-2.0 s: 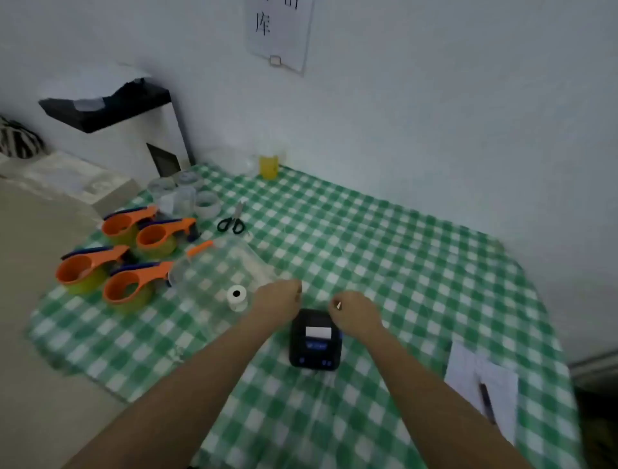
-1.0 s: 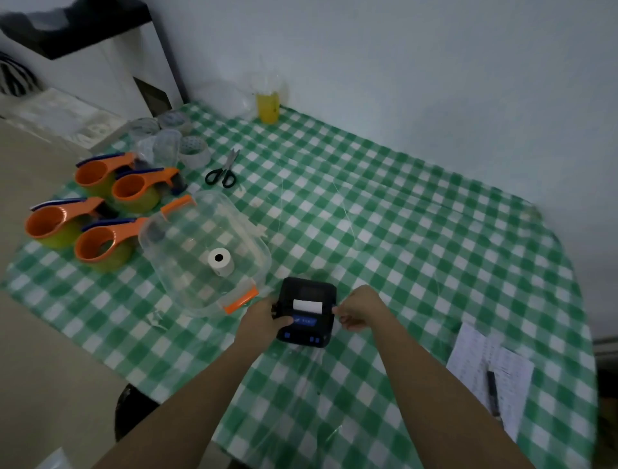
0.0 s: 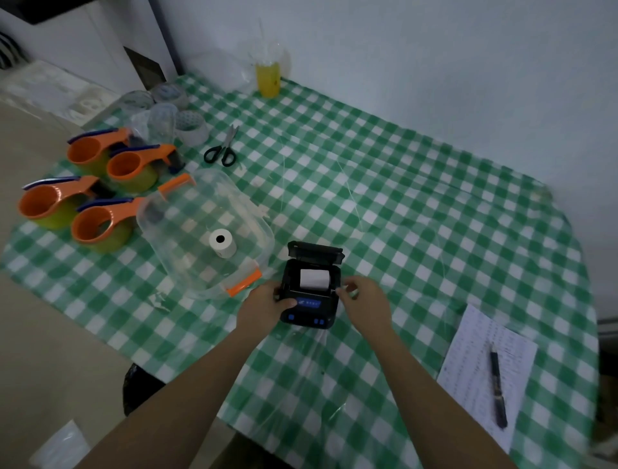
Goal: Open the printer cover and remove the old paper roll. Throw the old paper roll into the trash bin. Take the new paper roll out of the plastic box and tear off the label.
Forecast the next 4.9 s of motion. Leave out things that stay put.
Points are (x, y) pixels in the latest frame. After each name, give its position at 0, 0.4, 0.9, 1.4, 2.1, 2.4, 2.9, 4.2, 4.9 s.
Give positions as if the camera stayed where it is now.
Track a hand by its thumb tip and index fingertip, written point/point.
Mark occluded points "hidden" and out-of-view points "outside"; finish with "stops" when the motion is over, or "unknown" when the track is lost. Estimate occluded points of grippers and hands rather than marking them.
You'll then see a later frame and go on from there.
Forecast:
small white paper roll: (315, 279) (314, 276) (271, 275) (57, 377) (64, 403) (51, 421) hidden hidden hidden
full white paper roll: (223, 243) (223, 243) (223, 243) (223, 243) (223, 243) (223, 243) (223, 243) (228, 219) (236, 209)
left hand: (295, 299)/(287, 289) (295, 298)/(284, 291) (269, 312)/(251, 253) (61, 389)/(44, 368) (64, 423)/(47, 406) (24, 399)/(27, 386) (85, 274)/(89, 271) (218, 227)/(213, 203) (215, 210)/(221, 193)
right hand: (337, 288)/(343, 284) (322, 279)/(327, 281) (277, 271)/(279, 269) (63, 343)/(65, 346) (79, 383)/(84, 387) (66, 371)/(66, 374) (139, 297)/(136, 296) (239, 223)/(240, 215) (225, 212)/(237, 189)

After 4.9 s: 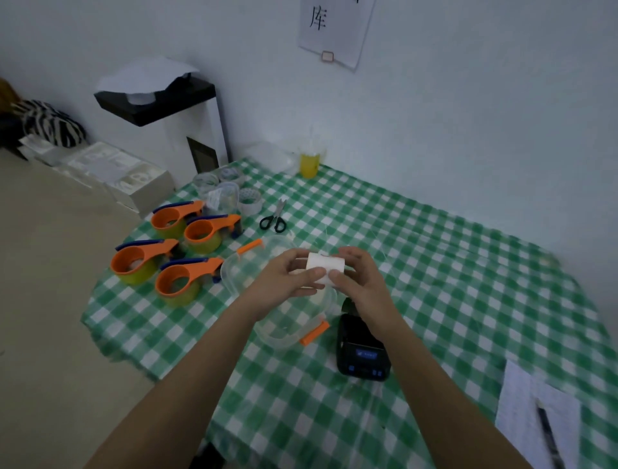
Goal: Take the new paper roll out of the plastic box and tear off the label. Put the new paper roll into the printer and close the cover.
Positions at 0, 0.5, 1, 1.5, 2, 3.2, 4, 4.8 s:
full white paper roll: (325, 268) (329, 267) (325, 263) (324, 267) (325, 264) (317, 263) (345, 255) (368, 299)
red-bordered white label sticker: hidden (330, 261) (333, 267) (332, 273) (335, 268) (342, 256) (324, 292) (326, 311)
left hand: (322, 268)/(320, 255) (321, 250)/(328, 258) (325, 262)/(326, 248) (329, 266)/(327, 249) (329, 260)/(326, 246) (310, 253)/(307, 252) (343, 251)/(335, 246) (373, 295)/(366, 283)
right hand: (330, 269)/(336, 252) (336, 273)/(337, 255) (341, 260)/(335, 253) (335, 263)/(334, 262) (337, 256)/(335, 259) (354, 249)/(349, 250) (358, 283)/(358, 286) (383, 303)/(381, 296)

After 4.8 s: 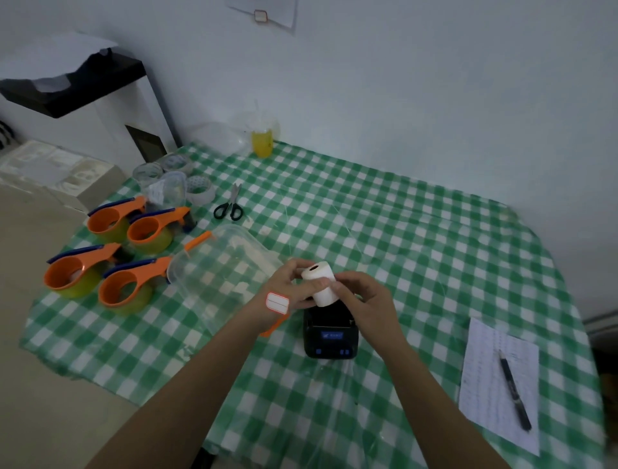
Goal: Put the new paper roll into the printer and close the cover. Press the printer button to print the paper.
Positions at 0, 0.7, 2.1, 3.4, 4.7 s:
full white paper roll: (321, 283) (330, 311) (334, 311) (335, 321) (335, 321)
red-bordered white label sticker: (277, 303) (315, 353) (316, 328) (308, 363) (308, 373)
left hand: (325, 279)/(319, 266) (321, 316)/(323, 305) (319, 302)/(331, 269) (327, 332)/(322, 307) (319, 350)/(312, 336)
right hand: (335, 286)/(332, 279) (337, 328)/(333, 310) (342, 326)/(341, 328) (344, 329)/(342, 317) (355, 339)/(358, 317)

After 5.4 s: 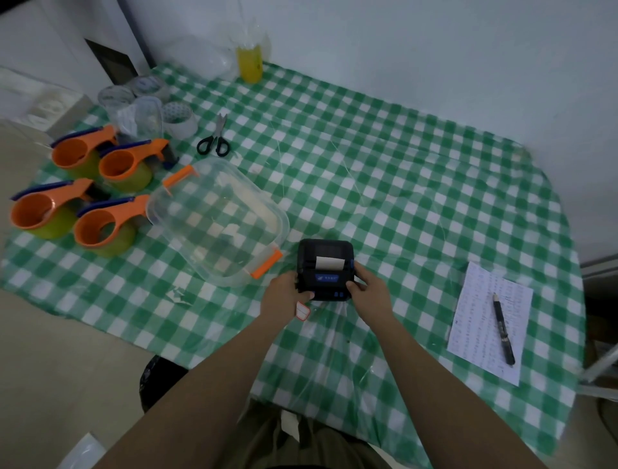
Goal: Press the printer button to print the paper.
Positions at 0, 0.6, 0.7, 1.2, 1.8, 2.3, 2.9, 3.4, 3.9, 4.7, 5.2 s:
right hand: (351, 283)/(354, 261) (350, 283)/(354, 261) (351, 283)/(354, 261) (351, 283)/(354, 261) (351, 284)/(353, 262) (351, 284)/(354, 262) (351, 283)/(354, 262) (351, 284)/(354, 261) (351, 285)/(355, 262) (343, 294)/(343, 274) (344, 294)/(345, 274)

